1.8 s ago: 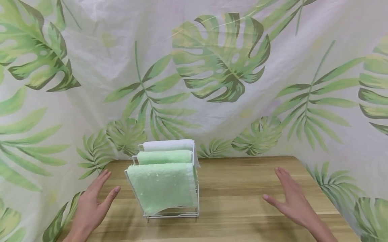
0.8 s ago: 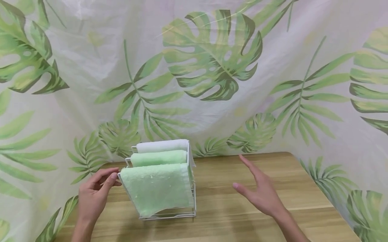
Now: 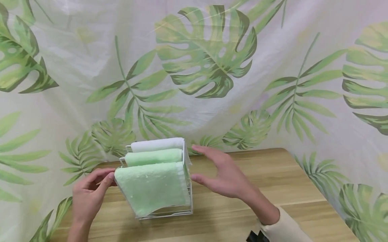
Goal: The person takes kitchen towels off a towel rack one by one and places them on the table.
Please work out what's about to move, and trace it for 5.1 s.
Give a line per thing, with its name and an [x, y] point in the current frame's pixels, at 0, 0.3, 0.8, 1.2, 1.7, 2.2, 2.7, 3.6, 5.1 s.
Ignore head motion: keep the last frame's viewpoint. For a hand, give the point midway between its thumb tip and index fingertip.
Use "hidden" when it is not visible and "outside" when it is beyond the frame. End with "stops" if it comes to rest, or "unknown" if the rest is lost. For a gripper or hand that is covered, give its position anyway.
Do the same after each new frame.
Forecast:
green towel: [154, 188] [154, 188] [153, 188] [156, 188] [156, 187] [155, 175] [155, 159] [172, 133] [231, 160]
right hand: [185, 161] [162, 166] [146, 171] [150, 170] [150, 167] [149, 149] [149, 130] [171, 102] [225, 135]

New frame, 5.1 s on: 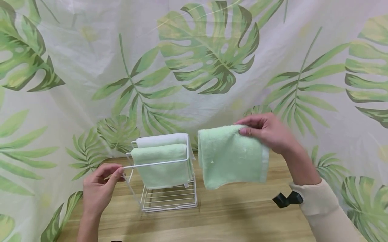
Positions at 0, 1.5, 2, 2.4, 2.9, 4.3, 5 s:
green towel: [233, 155] [228, 206] [227, 209] [224, 203] [221, 199] [219, 196] [218, 197]
right hand: [228, 131] [221, 183] [219, 186] [217, 178] [213, 173] [210, 174] [203, 163]

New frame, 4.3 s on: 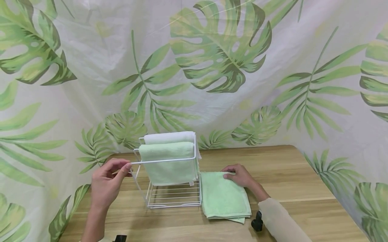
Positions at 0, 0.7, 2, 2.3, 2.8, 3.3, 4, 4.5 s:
right hand: [215, 173] [209, 162] [173, 142] [165, 144] [163, 146] [161, 148] [162, 147] [162, 138]

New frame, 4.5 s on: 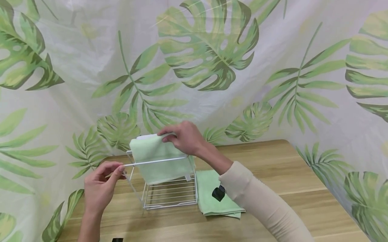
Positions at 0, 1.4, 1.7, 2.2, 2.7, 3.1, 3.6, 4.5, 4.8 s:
pale green towel with tag: [162, 159] [156, 128] [157, 124] [172, 123] [204, 123] [226, 125] [253, 134] [265, 177] [268, 191]
right hand: [154, 138] [154, 102] [157, 100] [170, 97] [202, 96] [225, 101] [253, 111] [261, 154] [263, 166]

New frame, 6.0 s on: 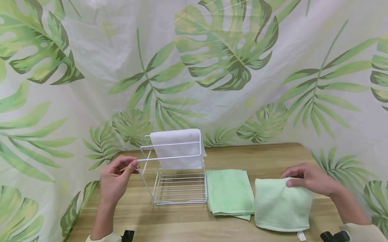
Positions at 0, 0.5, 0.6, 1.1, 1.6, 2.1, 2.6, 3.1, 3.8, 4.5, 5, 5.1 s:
pale green towel with tag: [283, 205] [278, 197] [277, 196] [273, 194] [272, 194] [271, 193] [270, 194] [269, 205] stops
right hand: [275, 181] [267, 171] [266, 171] [260, 170] [258, 170] [256, 172] [255, 171] [241, 155] [204, 133] [179, 127] [170, 133] [169, 134]

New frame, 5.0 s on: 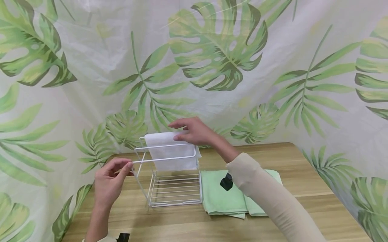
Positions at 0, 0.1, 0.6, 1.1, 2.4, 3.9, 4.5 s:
white towel: [172, 151] [172, 151] [173, 150] [173, 151] [171, 138] [190, 111] [222, 117]
right hand: [165, 132] [164, 133] [161, 134] [161, 134] [166, 119] [192, 88] [223, 93]

